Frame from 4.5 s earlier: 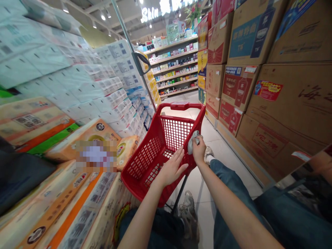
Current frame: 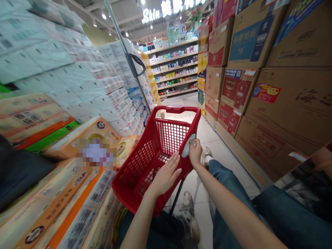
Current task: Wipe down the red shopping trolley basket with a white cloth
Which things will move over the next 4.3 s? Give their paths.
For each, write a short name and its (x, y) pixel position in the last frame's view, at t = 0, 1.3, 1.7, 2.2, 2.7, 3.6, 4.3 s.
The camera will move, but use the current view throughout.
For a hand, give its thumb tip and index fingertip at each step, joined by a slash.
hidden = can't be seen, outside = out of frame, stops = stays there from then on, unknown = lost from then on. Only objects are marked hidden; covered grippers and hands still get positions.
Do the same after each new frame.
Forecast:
white cloth: (189, 145) (190, 149) (183, 158) (184, 153) (189, 146) (187, 150) (184, 156)
right hand: (191, 142)/(191, 142) (192, 144)/(191, 144) (180, 160)/(180, 160) (184, 153)/(184, 153) (192, 143)/(191, 142) (189, 146)/(188, 145) (184, 155)/(184, 155)

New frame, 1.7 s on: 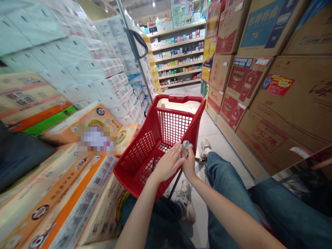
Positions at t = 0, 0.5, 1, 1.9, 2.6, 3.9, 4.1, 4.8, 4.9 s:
white cloth: (186, 148) (187, 143) (192, 136) (190, 140) (187, 146) (191, 135) (186, 146) (202, 123) (202, 118)
red shopping trolley: (159, 145) (159, 145) (160, 145) (160, 144) (159, 145) (159, 144) (159, 144) (165, 144) (165, 142)
right hand: (183, 150)/(183, 149) (187, 143)/(187, 143) (195, 133)/(194, 132) (192, 136)/(191, 136) (186, 145)/(186, 145) (194, 132)/(193, 131) (185, 147)/(184, 147) (208, 117)/(205, 117) (207, 114)/(205, 113)

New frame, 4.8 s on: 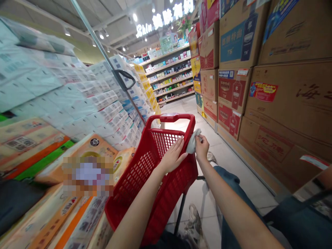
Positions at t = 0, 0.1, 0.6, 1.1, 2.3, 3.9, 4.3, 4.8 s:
white cloth: (193, 141) (192, 137) (195, 147) (194, 148) (194, 134) (193, 133) (193, 126) (194, 139)
right hand: (198, 135)/(196, 135) (196, 133)/(195, 131) (195, 148)/(194, 143) (194, 149)/(194, 143) (193, 133)/(193, 126) (191, 134)/(193, 126) (191, 126)/(193, 119) unknown

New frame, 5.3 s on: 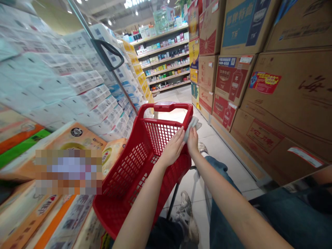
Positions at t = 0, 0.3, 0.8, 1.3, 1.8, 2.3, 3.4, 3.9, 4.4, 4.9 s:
white cloth: (191, 142) (190, 149) (192, 125) (189, 120) (191, 124) (192, 134) (190, 143) (189, 141) (189, 139) (190, 119)
left hand: (185, 143)/(188, 130) (185, 143)/(187, 130) (186, 143)/(187, 130) (186, 144)/(187, 130) (187, 145)/(188, 131) (186, 144)/(187, 130) (184, 161)/(184, 146) stops

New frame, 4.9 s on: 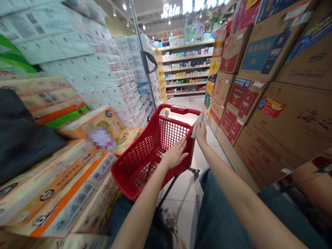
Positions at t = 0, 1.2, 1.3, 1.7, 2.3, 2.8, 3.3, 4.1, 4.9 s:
white cloth: (199, 123) (199, 120) (193, 128) (200, 119) (198, 122) (191, 131) (191, 129) (186, 135) (191, 130)
right hand: (196, 124)/(195, 119) (198, 127)/(193, 123) (193, 136)/(188, 132) (201, 120)/(197, 118) (199, 124)/(195, 122) (190, 137)/(186, 133) (189, 136)/(186, 131) (187, 141)/(183, 137) (192, 134)/(188, 132)

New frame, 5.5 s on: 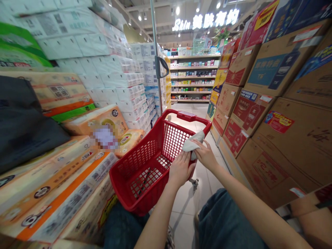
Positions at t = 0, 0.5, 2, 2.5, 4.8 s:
white cloth: (193, 142) (197, 135) hidden (208, 131) (208, 122)
red shopping trolley: (159, 158) (159, 157) (164, 153) (163, 154) (158, 160)
left hand: (195, 164)/(191, 151) (195, 163)/(191, 150) (201, 146)/(203, 137) (200, 146)/(203, 137) (202, 160)/(196, 145)
right hand: (195, 149)/(189, 144) (194, 142)/(192, 138) unknown

